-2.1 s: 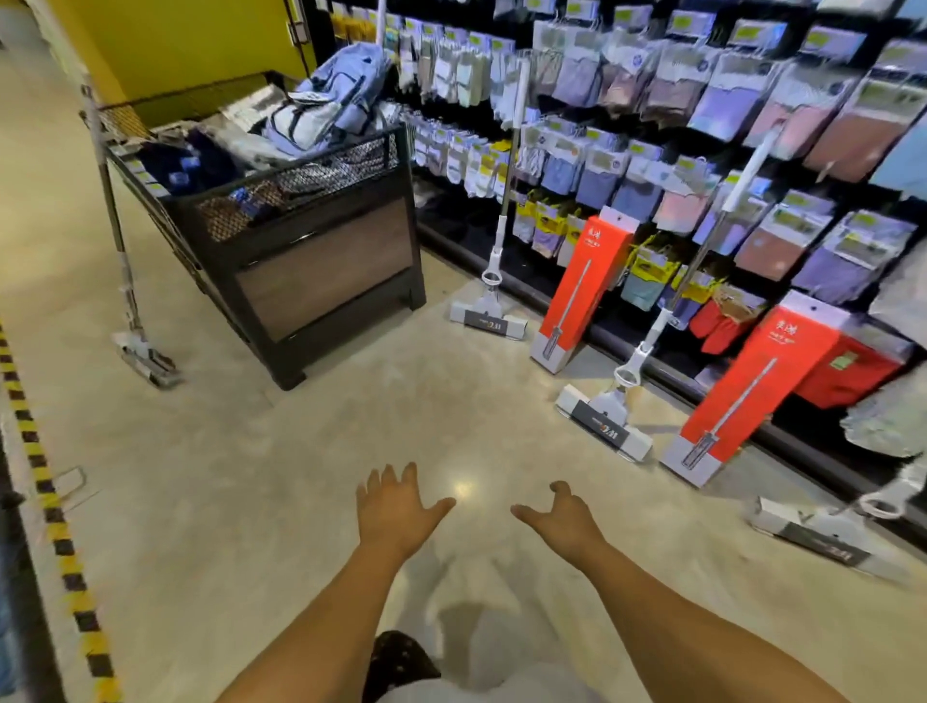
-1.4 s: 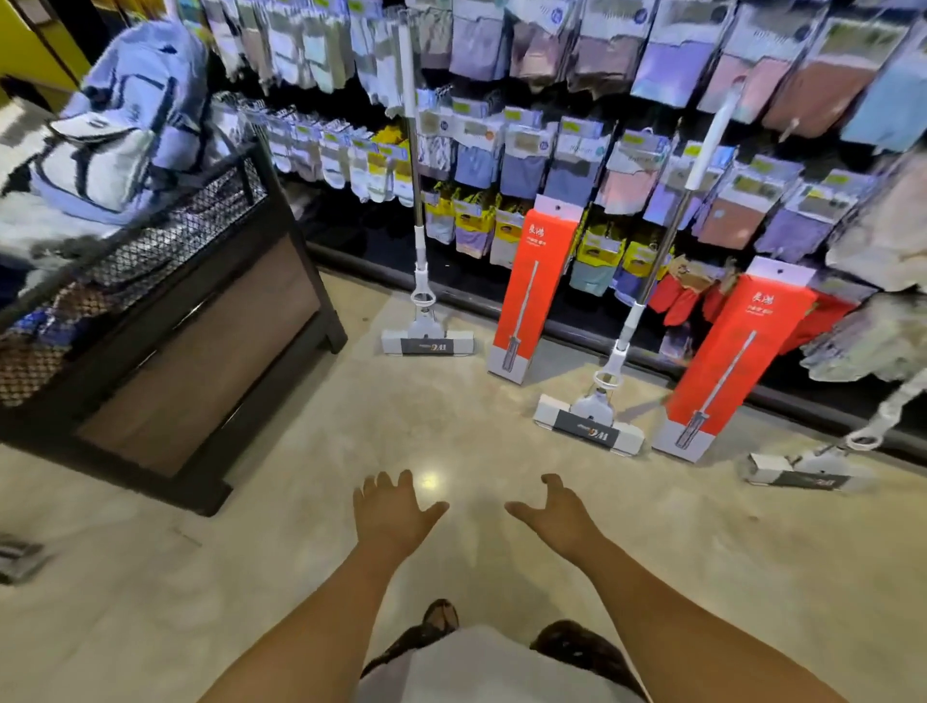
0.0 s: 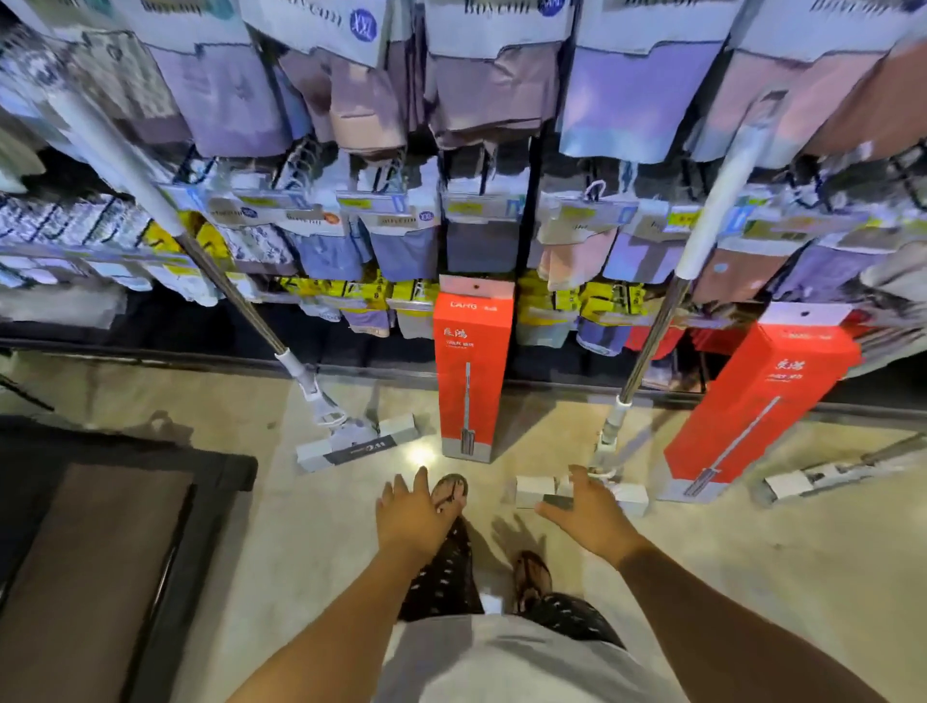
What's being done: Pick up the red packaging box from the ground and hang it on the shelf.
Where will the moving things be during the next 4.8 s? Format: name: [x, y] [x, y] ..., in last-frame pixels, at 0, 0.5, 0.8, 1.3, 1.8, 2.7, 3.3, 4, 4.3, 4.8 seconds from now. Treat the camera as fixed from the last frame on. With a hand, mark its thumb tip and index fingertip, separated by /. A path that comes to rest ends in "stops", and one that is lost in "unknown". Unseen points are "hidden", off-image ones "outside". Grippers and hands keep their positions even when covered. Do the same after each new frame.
tall red mop box: [471, 370] [471, 370] [471, 370] [476, 359] [481, 377] [689, 571] outside outside outside hidden
left hand: [457, 484]/[417, 456] [449, 357]/[421, 335] [463, 326]/[434, 293] [466, 329]/[442, 283] [474, 354]/[447, 291] [814, 656]/[899, 498] outside unknown
right hand: [531, 497]/[566, 465] [487, 356]/[527, 337] [479, 328]/[518, 295] [475, 327]/[508, 300] [488, 353]/[529, 321] [862, 702]/outside unknown

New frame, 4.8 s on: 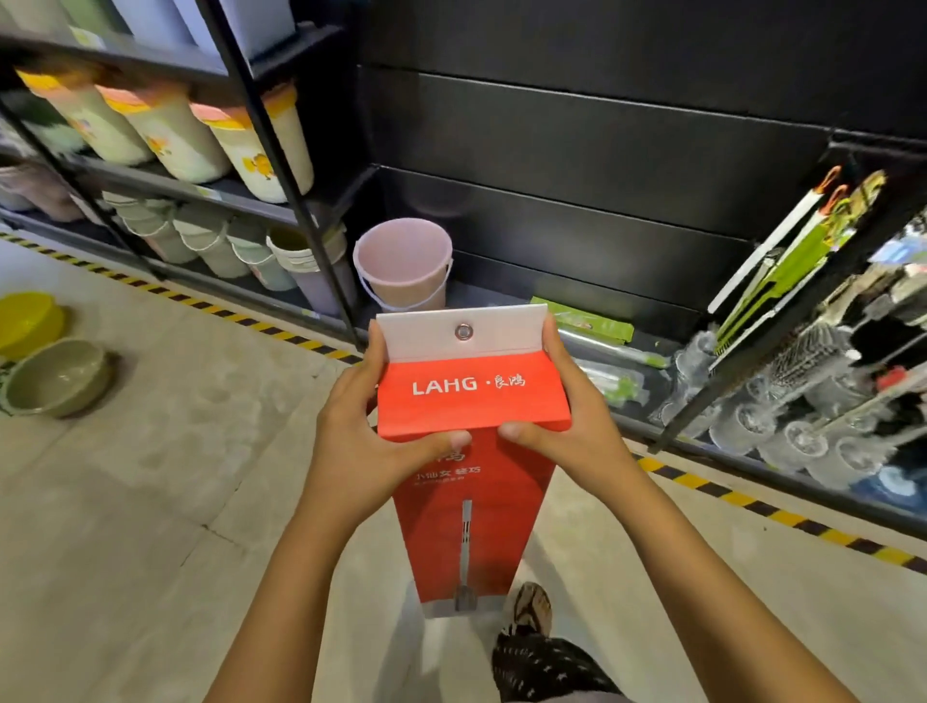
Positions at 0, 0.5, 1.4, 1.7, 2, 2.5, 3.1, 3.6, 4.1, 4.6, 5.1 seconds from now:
tall red mop box: [468, 464] [552, 222] outside outside outside outside outside outside outside outside outside
left hand: [475, 432]/[386, 306] [548, 197]/[475, 109] outside outside outside outside outside outside outside outside outside
right hand: [505, 412]/[558, 297] [567, 184]/[599, 100] outside outside outside outside outside outside outside outside outside

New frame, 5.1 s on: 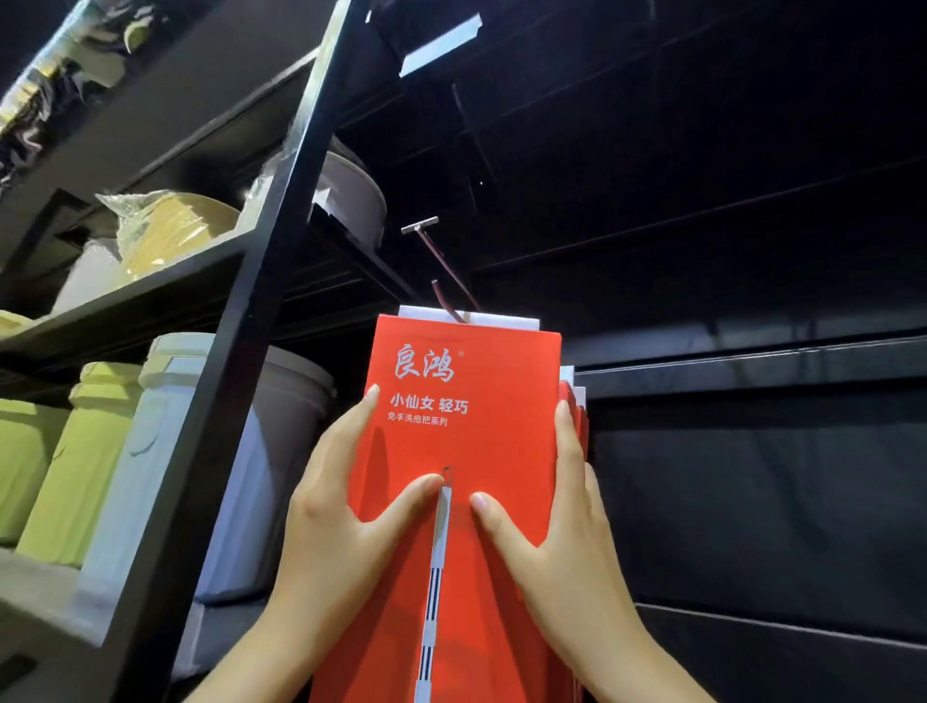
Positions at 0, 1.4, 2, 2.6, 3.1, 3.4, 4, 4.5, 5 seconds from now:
tall red mop box: [452, 536] [443, 675] outside outside outside outside hidden hidden hidden
left hand: [435, 483]/[384, 384] [433, 545]/[391, 462] [439, 544]/[381, 469] outside/[425, 614] outside unknown
right hand: [475, 493]/[574, 391] [457, 575]/[532, 489] [464, 574]/[546, 481] outside unknown

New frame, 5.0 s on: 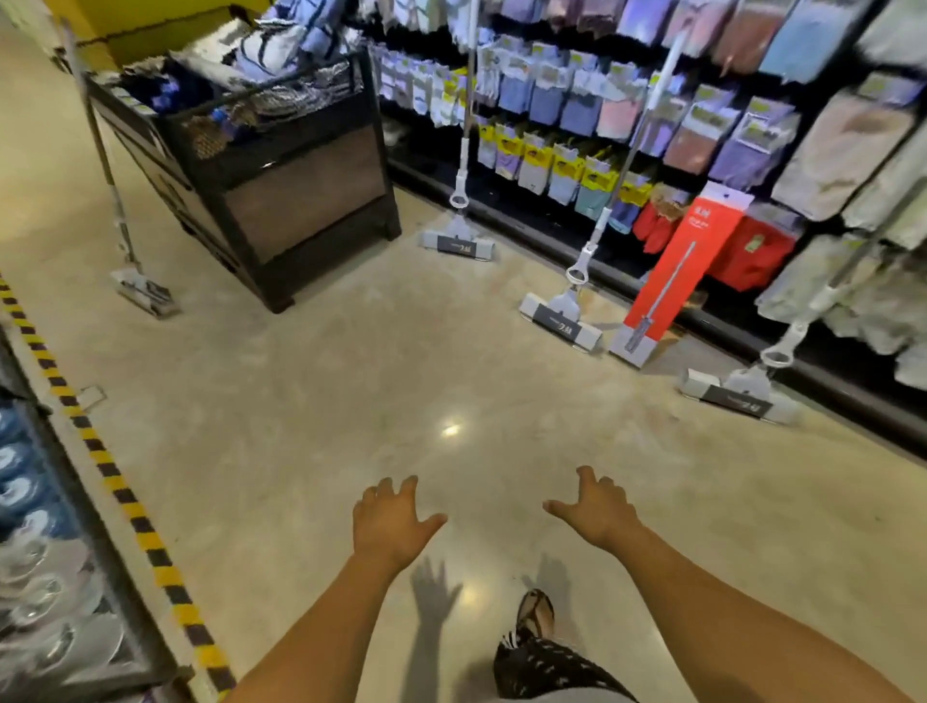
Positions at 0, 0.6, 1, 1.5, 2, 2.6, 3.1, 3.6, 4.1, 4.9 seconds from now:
tall red mop box: [678, 275] [678, 275] [678, 275] [678, 275] [678, 275] [678, 275] [676, 261] [688, 252] [745, 213] [812, 249]
left hand: [446, 508]/[411, 471] [539, 384]/[507, 361] [535, 280]/[515, 265] [591, 244]/[580, 231] [701, 214]/[688, 203] [708, 194]/[686, 190] [700, 212]/[688, 203] [718, 203]/[702, 197] [792, 135]/[778, 119] [858, 142]/[901, 127]
right hand: [541, 496]/[583, 467] [603, 405]/[638, 408] [584, 301]/[619, 309] [638, 278]/[669, 292] [761, 240]/[784, 254] [740, 210]/[758, 218] [712, 212]/[731, 221] [725, 209]/[745, 214] [798, 147]/[834, 151] [868, 138]/outside

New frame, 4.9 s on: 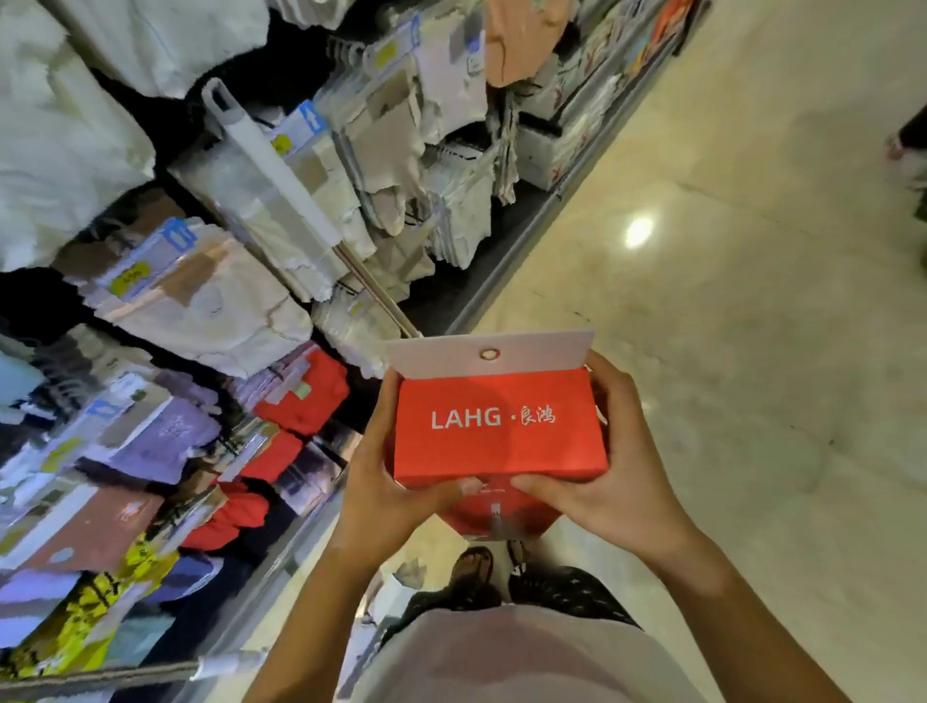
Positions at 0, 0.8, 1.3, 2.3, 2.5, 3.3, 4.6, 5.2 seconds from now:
tall red mop box: [497, 439] outside outside hidden hidden hidden hidden hidden
left hand: [491, 493]/[413, 362] outside unknown
right hand: [516, 494]/[575, 352] outside unknown

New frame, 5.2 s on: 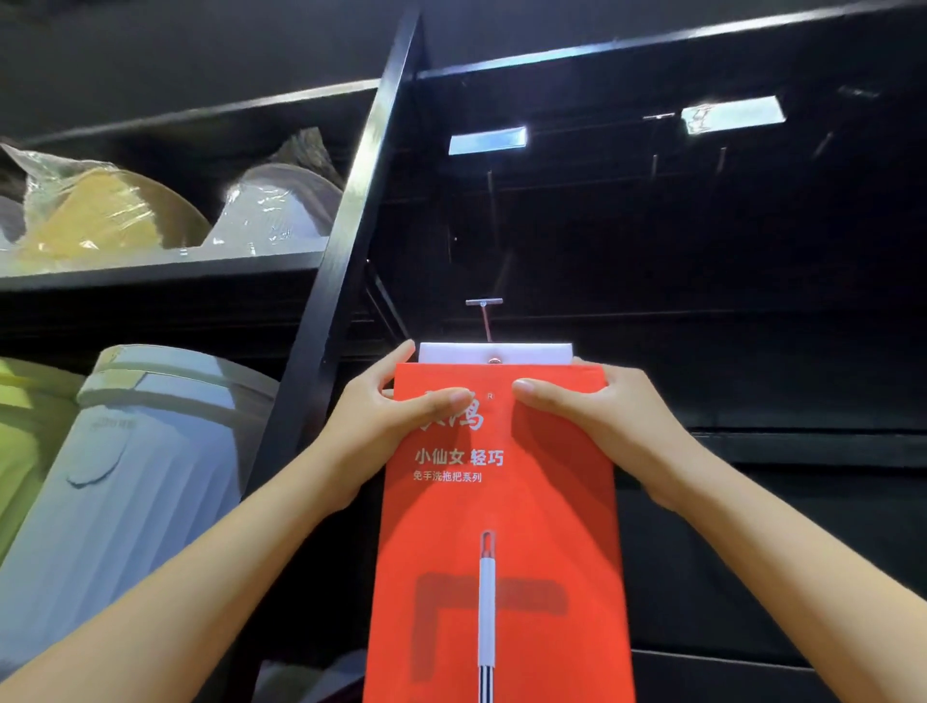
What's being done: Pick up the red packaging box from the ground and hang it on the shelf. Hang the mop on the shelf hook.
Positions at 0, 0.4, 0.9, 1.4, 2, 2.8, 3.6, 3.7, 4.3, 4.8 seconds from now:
tall red mop box: [497, 551] [494, 477] [492, 479] [482, 558] [468, 650] outside outside outside hidden hidden
left hand: [474, 401]/[435, 327] [479, 381]/[419, 309] [482, 380]/[479, 336] [470, 408]/[392, 351] [455, 537]/[425, 491] outside/[331, 614] unknown
right hand: [515, 386]/[521, 386] [509, 368]/[513, 359] [505, 367]/[516, 373] [508, 405]/[546, 400] [524, 547]/[535, 507] outside unknown

